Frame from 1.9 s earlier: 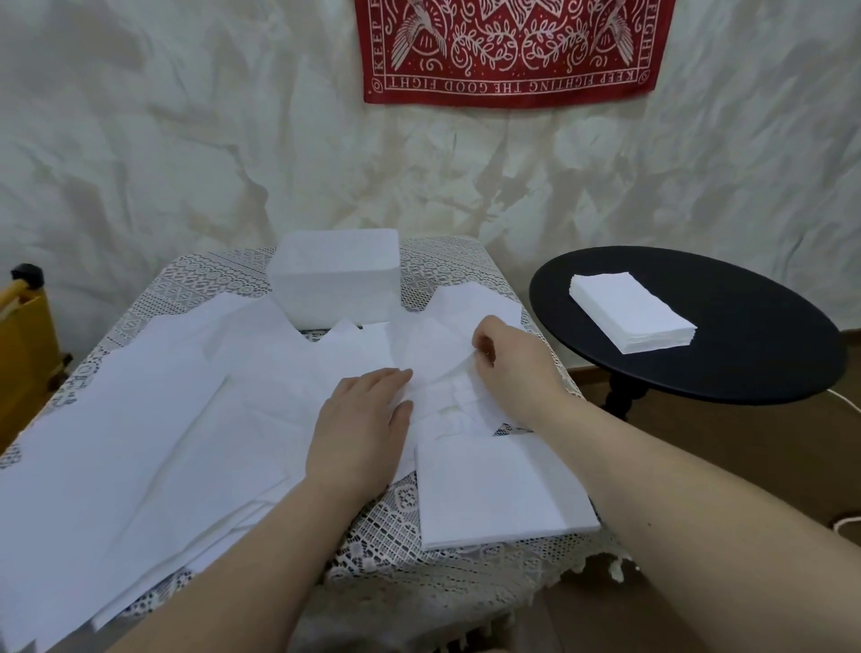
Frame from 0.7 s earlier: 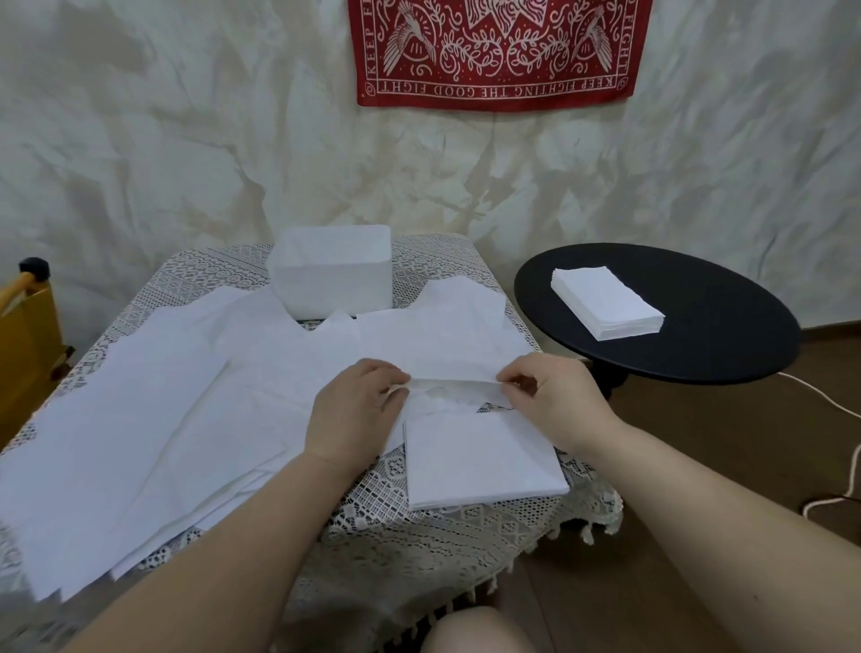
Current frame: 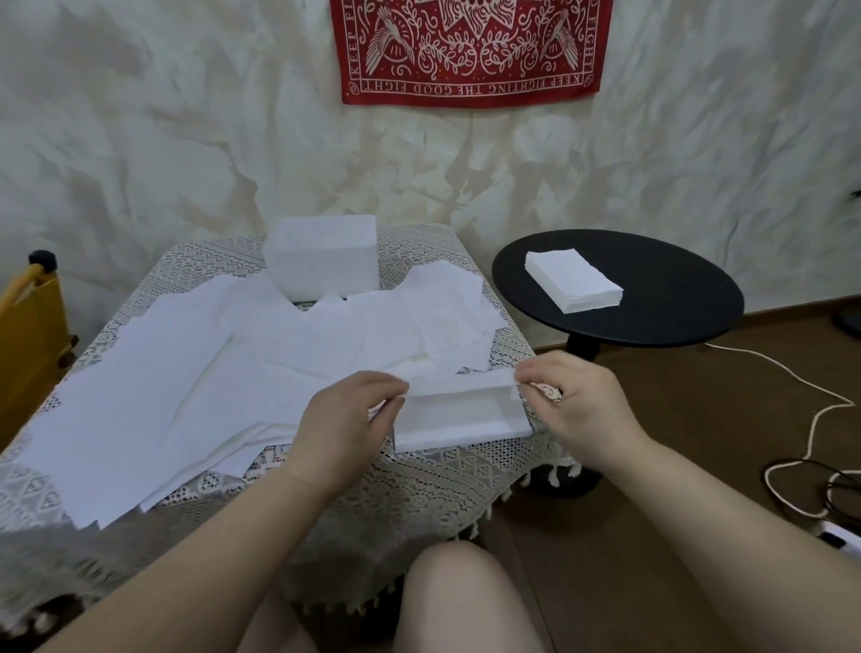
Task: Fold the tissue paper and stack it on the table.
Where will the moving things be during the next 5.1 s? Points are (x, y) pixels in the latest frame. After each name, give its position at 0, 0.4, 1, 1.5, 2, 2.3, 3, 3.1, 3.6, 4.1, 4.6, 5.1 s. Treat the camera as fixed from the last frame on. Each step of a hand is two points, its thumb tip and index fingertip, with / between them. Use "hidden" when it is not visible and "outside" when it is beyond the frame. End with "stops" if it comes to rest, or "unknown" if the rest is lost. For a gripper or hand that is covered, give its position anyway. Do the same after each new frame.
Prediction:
white tissue sheet: (457, 386) (455, 403) (457, 403) (455, 403) (456, 404) (456, 406) stops
white tissue sheet: (441, 302) (441, 302) (441, 302) (441, 302) (441, 302) (441, 302) (441, 302) (445, 301) (446, 258) (470, 213) (461, 351) (419, 337)
left hand: (400, 397)/(405, 391) (410, 452)/(402, 429) (407, 443)/(403, 432) (406, 453)/(404, 446) (409, 448)/(402, 447) (408, 450)/(400, 451) (406, 304)/(397, 283) (404, 305)/(396, 284) (402, 300)/(398, 285) (416, 279)/(394, 211) (390, 356)/(383, 315) (350, 333)/(355, 327)
right hand: (524, 388)/(515, 378) (523, 430)/(516, 422) (518, 435)/(522, 431) (517, 439)/(522, 430) (526, 442)/(533, 442) (521, 446)/(530, 442) (494, 278)/(490, 273) (479, 282)/(484, 272) (481, 229)/(475, 210) (502, 185)/(498, 145) (492, 267)/(493, 225) (461, 322)/(466, 264)

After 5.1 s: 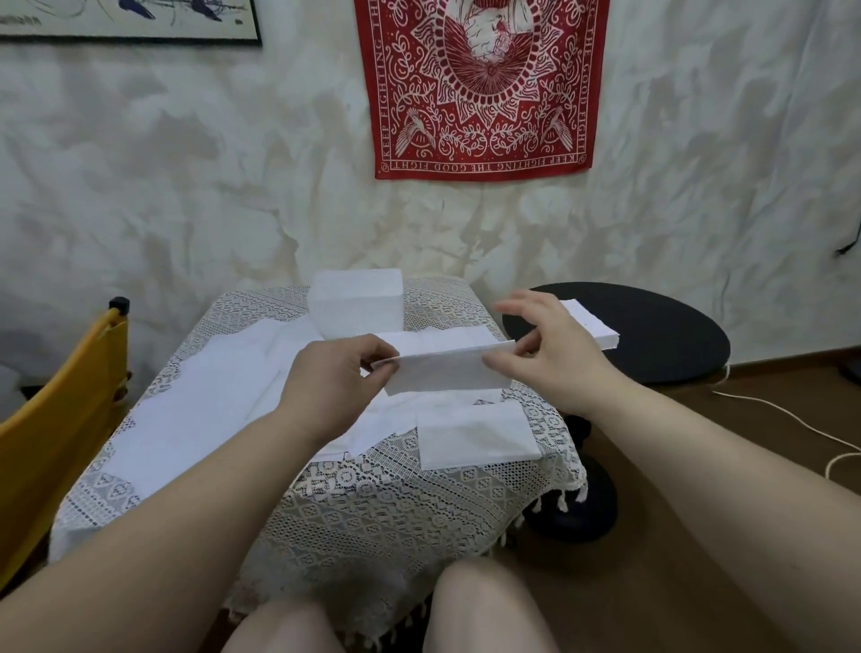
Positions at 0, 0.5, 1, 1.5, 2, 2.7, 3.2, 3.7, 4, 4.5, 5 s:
white tissue sheet: (447, 366) (447, 382) (473, 337) (474, 425) (475, 429) stops
white tissue sheet: hidden hidden hidden (438, 357) (438, 357) (438, 357) (438, 357) (440, 352) (436, 349) (451, 346) (470, 356)
left hand: (391, 363)/(394, 358) (390, 361)/(395, 361) (421, 345)/(424, 339) (428, 451)/(433, 448) (435, 460)/(426, 456) (429, 462)/(431, 462) (411, 365)/(406, 346) (419, 380)/(399, 357) (408, 375)/(398, 361) (409, 354)/(417, 351) (444, 353)/(457, 332)
right hand: (480, 354)/(484, 309) (494, 350)/(492, 357) (532, 327)/(522, 324) (535, 447)/(528, 439) (532, 455)/(531, 447) (527, 456)/(530, 460) (507, 365)/(507, 350) (483, 367)/(484, 352) (495, 351)/(481, 342) (490, 354)/(485, 349) (494, 356)/(485, 357)

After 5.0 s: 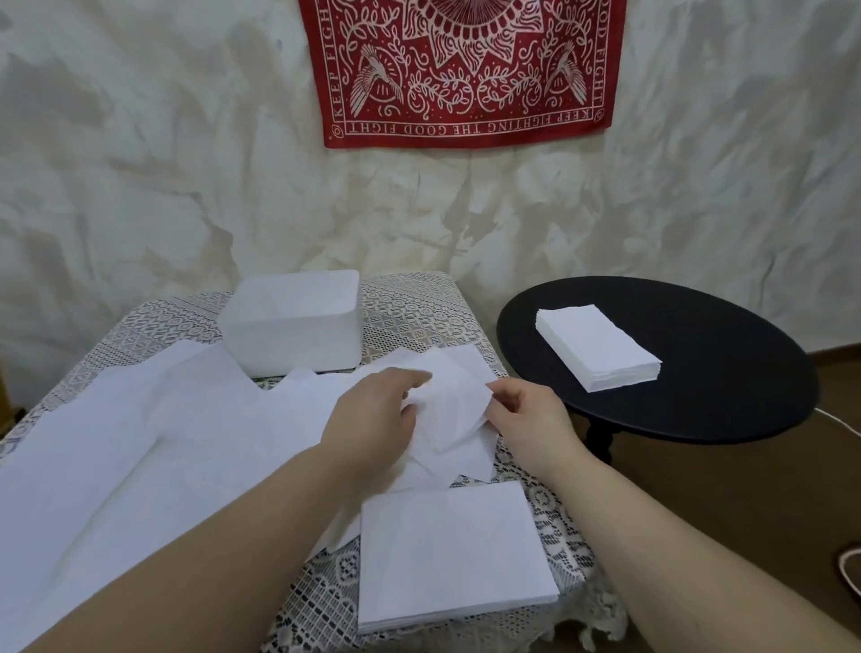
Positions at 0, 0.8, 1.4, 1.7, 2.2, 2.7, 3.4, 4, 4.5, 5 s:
white tissue sheet: (447, 404) (433, 395) (409, 410) (420, 462) (450, 535) (449, 544) stops
left hand: (411, 399)/(429, 366) (378, 369)/(354, 310) (335, 407)/(326, 354) (351, 470)/(342, 428) (376, 538)/(358, 487) (376, 545)/(357, 502) (369, 618)/(367, 596) (370, 623)/(367, 633) (338, 456)/(336, 418) (344, 462)/(339, 427)
right hand: (483, 401)/(469, 404) (498, 364)/(480, 351) (477, 411)/(492, 358) (498, 473)/(507, 405) (531, 534)/(526, 478) (534, 541)/(526, 507) (533, 594)/(539, 577) (528, 592)/(541, 601) (514, 451)/(505, 445) (480, 401)/(475, 397)

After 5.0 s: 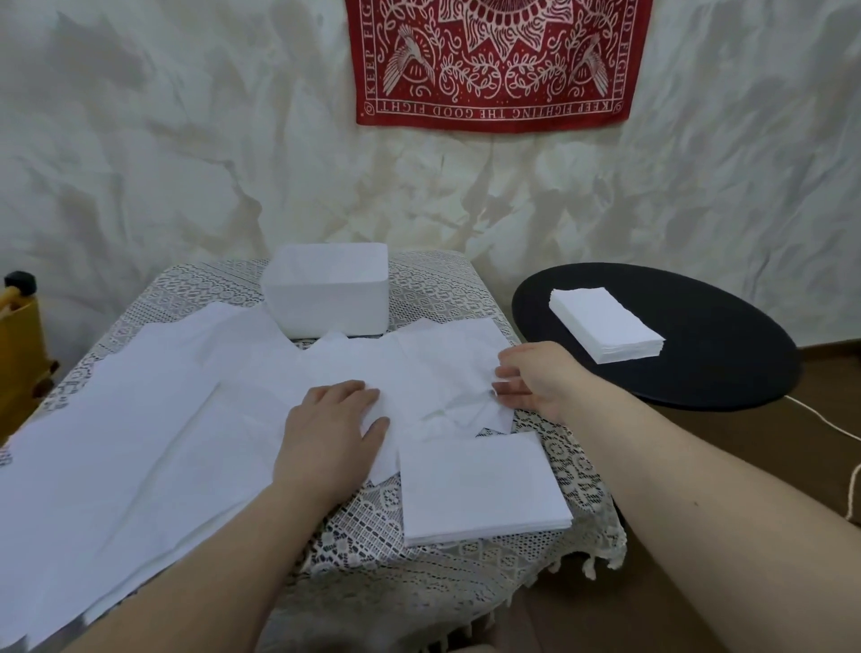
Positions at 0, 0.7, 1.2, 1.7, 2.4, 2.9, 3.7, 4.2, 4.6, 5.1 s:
white tissue sheet: (437, 368) (442, 360) (423, 380) (419, 380) (417, 399) (466, 405) (478, 483) stops
left hand: (383, 412)/(376, 384) (376, 413)/(370, 393) (382, 405)/(383, 377) (390, 409)/(390, 391) (388, 363)/(399, 357) (392, 376)/(396, 381) (394, 522)/(406, 500) (416, 528)/(416, 516) (416, 533)/(417, 538) (424, 533)/(422, 542)
right hand: (503, 366)/(499, 362) (492, 344)/(506, 359) (466, 358)/(467, 372) (460, 380)/(446, 371) (452, 378)/(434, 361) (545, 372)/(537, 377) (560, 515)/(548, 507) (554, 513)/(555, 512) (555, 513)/(555, 515) (558, 512)/(561, 518)

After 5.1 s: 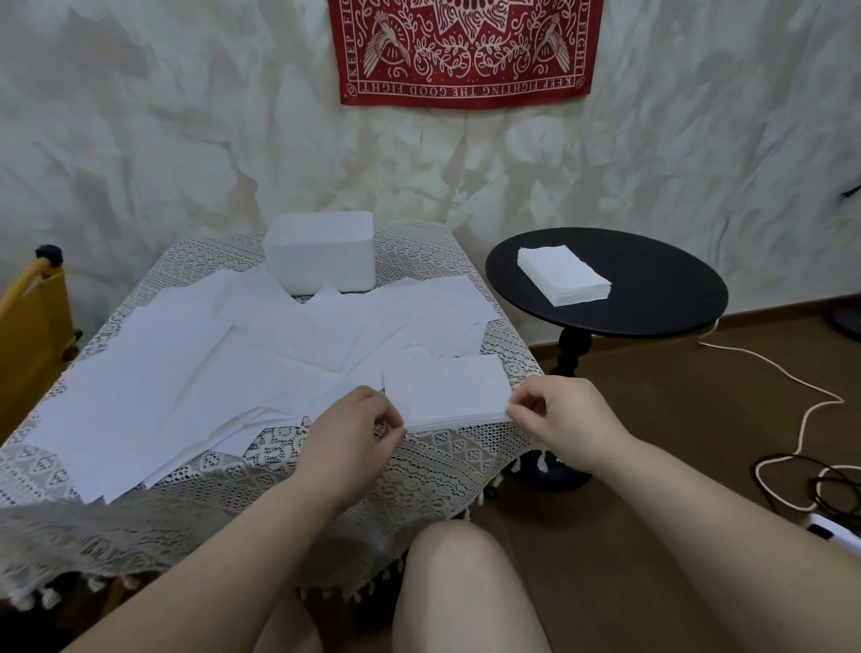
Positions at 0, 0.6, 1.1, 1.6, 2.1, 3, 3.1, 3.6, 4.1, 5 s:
white tissue sheet: hidden (433, 311) (433, 311) (433, 311) (433, 311) (424, 318) (424, 317) (426, 300) (454, 269) (454, 338)
left hand: (403, 426)/(401, 429) (443, 441)/(416, 343) (438, 435)/(421, 352) (430, 397)/(413, 346) (390, 332)/(379, 302) (390, 329)/(384, 301) (390, 329)/(385, 302) (391, 321)/(384, 297) (412, 269)/(410, 254) (395, 368)/(403, 361)
right hand: (508, 407)/(510, 412) (478, 430)/(464, 330) (480, 440)/(465, 346) (463, 416)/(463, 343) (471, 292)/(462, 280) (455, 291)/(445, 271) (453, 286)/(441, 272) (460, 283)/(445, 276) (487, 241)/(478, 227) (514, 348)/(504, 341)

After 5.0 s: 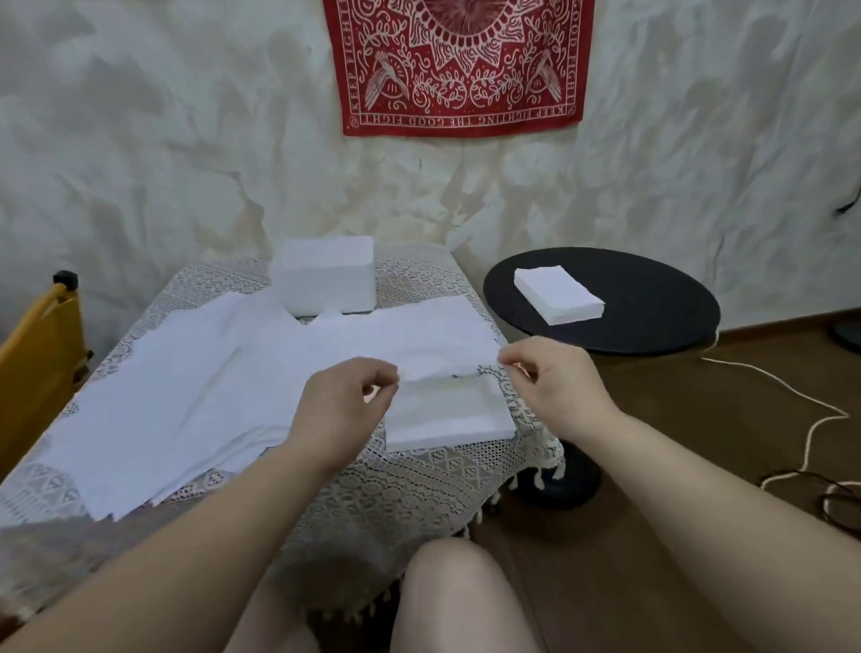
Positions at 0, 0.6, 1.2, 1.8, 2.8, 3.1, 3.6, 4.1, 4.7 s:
white tissue sheet: (448, 358) (444, 404) (446, 406) (445, 407) (446, 417) stops
white tissue sheet: hidden (309, 354) (309, 354) (309, 354) (309, 354) (301, 356) (314, 332) (383, 318) (448, 383)
left hand: (392, 387)/(400, 380) (391, 438)/(399, 434) (392, 440)/(389, 427) (390, 442)/(393, 439) (268, 398)/(261, 379) (270, 400)/(264, 381) (269, 397)/(269, 382) (329, 335)/(328, 312) (399, 394)/(393, 400)
right hand: (507, 368)/(498, 360) (509, 432)/(501, 425) (504, 428)/(504, 416) (500, 431)/(501, 425) (347, 375)/(353, 358) (316, 382)/(322, 362) (356, 318)/(349, 322) (440, 293)/(433, 290) (503, 389)/(499, 367)

